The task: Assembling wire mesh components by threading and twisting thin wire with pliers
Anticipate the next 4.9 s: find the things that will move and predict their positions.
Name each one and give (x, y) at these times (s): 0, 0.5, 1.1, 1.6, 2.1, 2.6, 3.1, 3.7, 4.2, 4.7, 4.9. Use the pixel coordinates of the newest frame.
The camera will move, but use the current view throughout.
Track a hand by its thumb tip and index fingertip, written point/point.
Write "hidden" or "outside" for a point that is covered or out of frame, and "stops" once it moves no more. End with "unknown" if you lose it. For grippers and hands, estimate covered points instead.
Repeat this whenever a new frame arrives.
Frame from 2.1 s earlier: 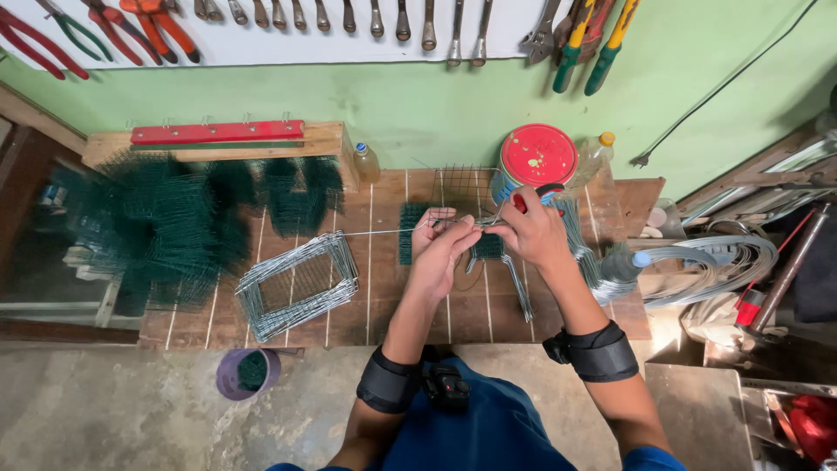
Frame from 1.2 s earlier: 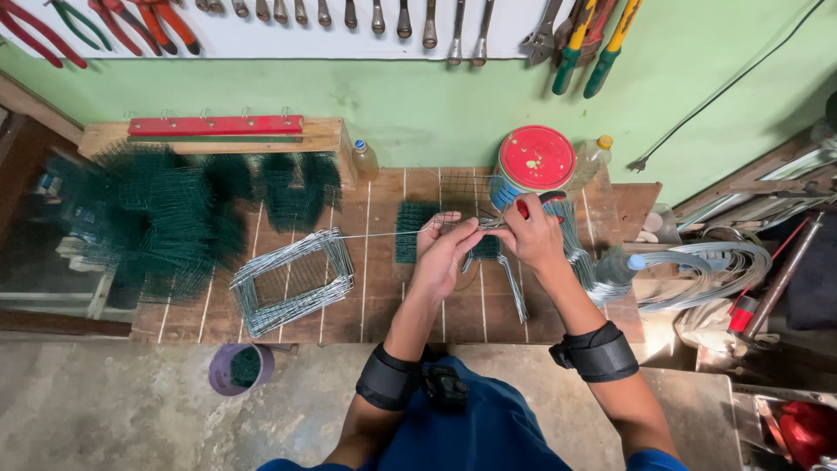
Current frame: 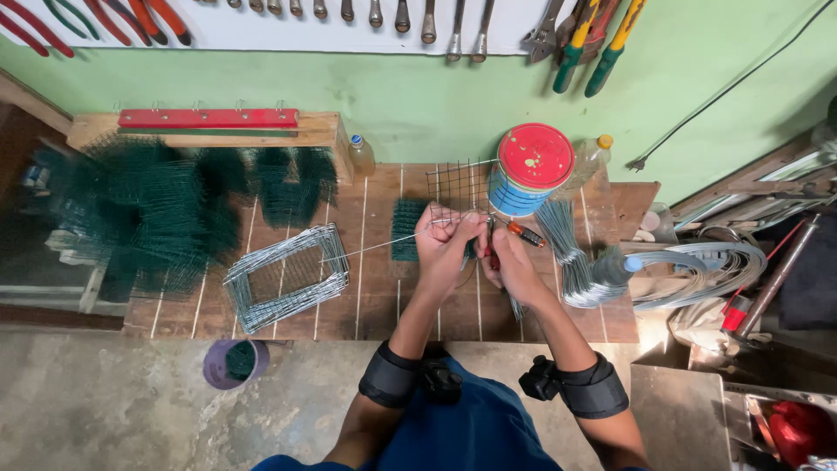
red-handled pliers: (493, 249) (490, 260) (490, 262) (489, 259) (491, 265) (492, 267) (492, 251) (492, 239) (500, 234) stops
small square of wire mesh: (458, 192) (468, 205) (465, 205) (463, 200) (471, 214) (470, 212) (460, 203) (454, 197) (456, 197) (463, 194) (463, 194)
bent silver wire frame: (438, 216) (444, 220) (444, 225) (441, 224) (449, 233) (448, 232) (442, 227) (436, 223) stops
left hand: (472, 216)/(457, 219) (478, 221)/(463, 224) (480, 221)/(464, 227) (480, 224)/(463, 229) (484, 228)/(462, 238) (486, 230)/(464, 237) (479, 228)/(459, 234) (475, 227)/(450, 231) (476, 232)/(457, 232) stops
right hand: (501, 229)/(484, 254) (502, 226)/(485, 256) (503, 227)/(489, 257) (503, 228)/(487, 254) (506, 231)/(489, 261) (506, 233)/(490, 262) (496, 234)/(482, 245) (488, 234)/(482, 238) (490, 237)/(499, 231) stops

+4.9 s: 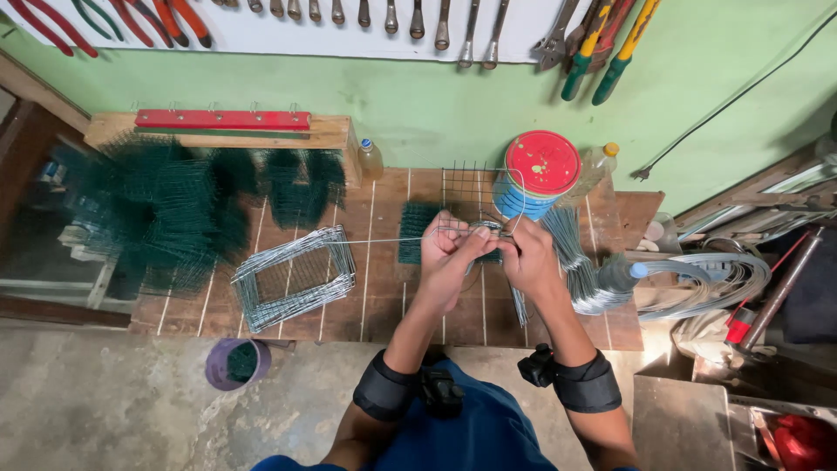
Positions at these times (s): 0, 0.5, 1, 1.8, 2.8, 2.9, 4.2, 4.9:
red-handled pliers: (507, 234) (544, 218) (521, 208) (463, 214) (472, 214) (472, 216) (470, 220) (459, 209)
small square of wire mesh: (471, 196) (455, 196) (453, 185) (421, 167) (426, 172) (425, 173) (422, 174) (403, 169)
bent silver wire frame: (449, 220) (447, 215) (436, 189) (412, 182) (418, 185) (418, 187) (410, 186) (395, 178)
left hand: (481, 231)/(466, 229) (469, 229)/(454, 228) (435, 209)/(421, 187) (423, 205)/(414, 175) (437, 211)/(438, 201) (436, 211)/(433, 194) (428, 210)/(423, 195) (417, 203)/(411, 189)
right hand: (497, 238)/(510, 237) (535, 210)/(529, 199) (495, 188)/(494, 190) (452, 221)/(441, 202) (462, 219)/(452, 202) (460, 218)/(451, 204) (442, 211)/(449, 213) (447, 197)/(441, 212)

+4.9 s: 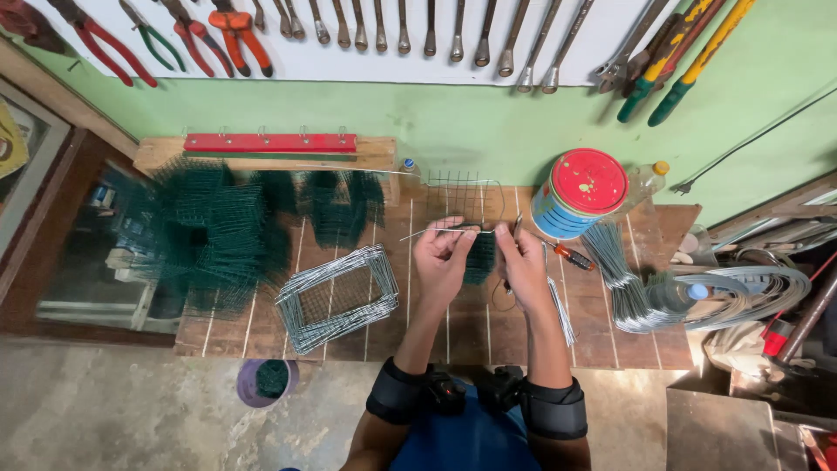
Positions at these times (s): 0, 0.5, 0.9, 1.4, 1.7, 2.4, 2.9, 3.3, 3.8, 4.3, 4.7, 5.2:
red-handled pliers: (514, 241) (475, 250) (475, 255) (474, 271) (491, 244) (511, 238) (510, 237) (494, 248) (472, 256) (468, 266) (494, 243) (513, 231)
small square of wire mesh: (456, 200) (446, 197) (449, 206) (446, 226) (447, 198) (464, 210) (466, 213) (453, 209) (443, 212) (448, 222) (445, 202) (463, 202)
bent silver wire frame: (449, 209) (436, 206) (435, 212) (434, 226) (438, 209) (457, 221) (457, 224) (443, 216) (431, 217) (434, 225) (437, 212) (457, 216)
left hand: (471, 235)/(464, 220) (462, 230)/(451, 220) (465, 232)/(456, 230) (463, 233)/(462, 225) (459, 234)/(452, 225) (465, 243)/(464, 236) (469, 246)/(468, 241) (464, 244)/(459, 236) (461, 243)/(451, 239) (462, 243)/(461, 237) (457, 242)/(450, 232) (464, 244)/(461, 234)
right hand: (502, 228)/(495, 243) (479, 240)/(476, 255) (481, 237)/(473, 263) (480, 238)/(474, 269) (474, 247)/(482, 233) (482, 252)/(498, 230) (481, 253)/(501, 236) (477, 244)/(490, 244) (476, 245)/(470, 267) (478, 249)/(472, 282) (476, 254)/(484, 236) (483, 257)/(502, 242)

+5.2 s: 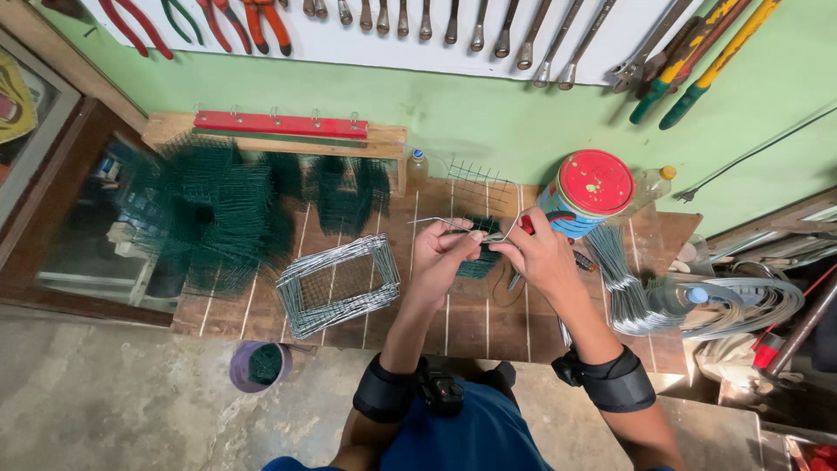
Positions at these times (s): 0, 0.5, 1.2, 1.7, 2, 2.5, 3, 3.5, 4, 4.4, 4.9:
red-handled pliers: (523, 225) (528, 229) (535, 239) (544, 226) (538, 231) (527, 241) (526, 242) (528, 242) (525, 239) (517, 237) (514, 240)
small square of wire mesh: (475, 194) (484, 193) (472, 192) (471, 206) (474, 203) (455, 202) (449, 206) (447, 204) (455, 193) (445, 196) (438, 195)
bent silver wire frame: (468, 207) (473, 207) (484, 209) (503, 227) (498, 219) (483, 219) (478, 222) (479, 221) (477, 216) (468, 216) (465, 217)
left hand: (474, 235)/(471, 226) (483, 236)/(476, 225) (464, 231)/(466, 220) (456, 223)/(464, 218) (459, 226)/(433, 193) (470, 229)/(468, 207) (472, 234)/(463, 209) (471, 234)/(457, 210) (464, 233)/(465, 217) (473, 233)/(475, 211) (465, 226)/(466, 206)
right hand: (492, 249)/(511, 235) (494, 249)/(515, 232) (515, 232)/(528, 223) (523, 212)/(523, 224) (533, 208)/(531, 228) (515, 218)/(510, 225) (519, 221)/(511, 227) (518, 219)/(508, 228) (518, 216)/(501, 226) (506, 219)/(493, 227) (499, 223)/(487, 230)

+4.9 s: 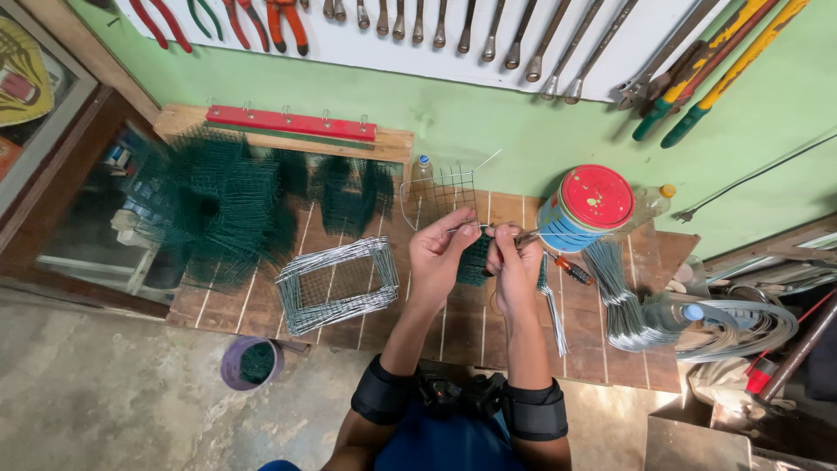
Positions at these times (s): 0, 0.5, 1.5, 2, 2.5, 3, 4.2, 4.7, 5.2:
red-handled pliers: (518, 245) (518, 244) (507, 239) (495, 238) (467, 248) (469, 252) (500, 256) (506, 255) (510, 245)
small square of wire mesh: (445, 198) (446, 198) (445, 202) (430, 205) (421, 206) (430, 210) (442, 208) (453, 214) (457, 216)
bent silver wire frame: (471, 220) (470, 220) (468, 220) (460, 216) (451, 218) (457, 221) (464, 229) (470, 235) (475, 237)
left hand: (470, 229)/(471, 210) (470, 230)/(469, 211) (470, 231)/(470, 213) (462, 226)/(462, 209) (455, 227)/(452, 209) (461, 231)/(459, 214) (468, 241)/(466, 216) (469, 246)/(471, 223) (468, 248)/(472, 228)
right hand: (504, 227)/(492, 234) (504, 226)/(493, 233) (483, 225)/(485, 228) (489, 223)/(480, 233) (472, 238)/(465, 256) (476, 238)/(473, 264) (481, 251)/(481, 237) (484, 253)/(489, 235) (481, 259)/(494, 235)

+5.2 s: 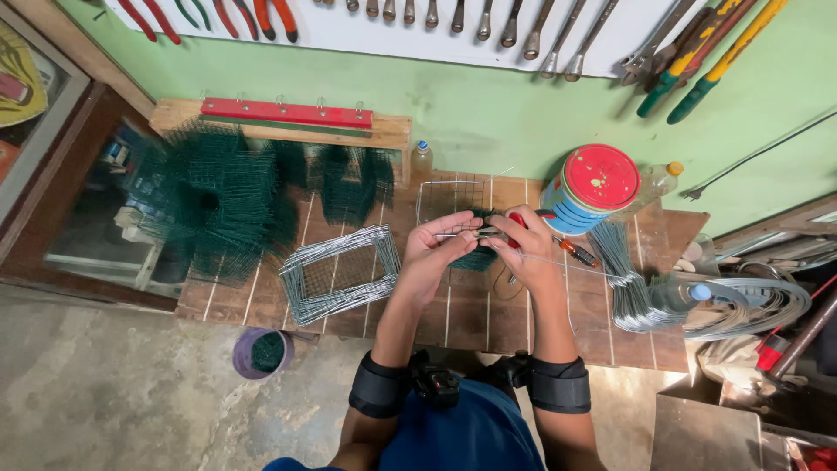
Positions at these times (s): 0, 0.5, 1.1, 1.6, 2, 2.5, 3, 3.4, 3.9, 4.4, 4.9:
red-handled pliers: (510, 230) (500, 234) (472, 247) (510, 236) (527, 230) (531, 233) (521, 247) (506, 255) (543, 256) stops
small square of wire mesh: (455, 201) (444, 200) (444, 201) (455, 197) (469, 203) (476, 203) (481, 200) (461, 193) (482, 191) (485, 188) (473, 194)
bent silver wire frame: (473, 222) (467, 218) (464, 217) (476, 220) (487, 227) (493, 228) (496, 227) (482, 218) (502, 219) (501, 218) (492, 219)
left hand: (467, 234)/(471, 214) (464, 231)/(465, 207) (465, 230)/(466, 210) (474, 235)/(474, 208) (483, 239)/(487, 214) (493, 240)/(496, 215) (500, 241)/(503, 215) (482, 232)/(477, 204) (492, 240)/(484, 202) (484, 238)/(479, 204) (477, 229)/(476, 212)
right hand: (481, 245)/(493, 220) (477, 238)/(486, 224) (476, 237)/(473, 261) (487, 244)/(497, 227) (500, 253)/(514, 233) (505, 249)/(522, 238) (508, 242)/(518, 247) (487, 252)/(498, 238) (538, 231)/(524, 234) (538, 232)/(523, 235) (523, 231)/(510, 237)

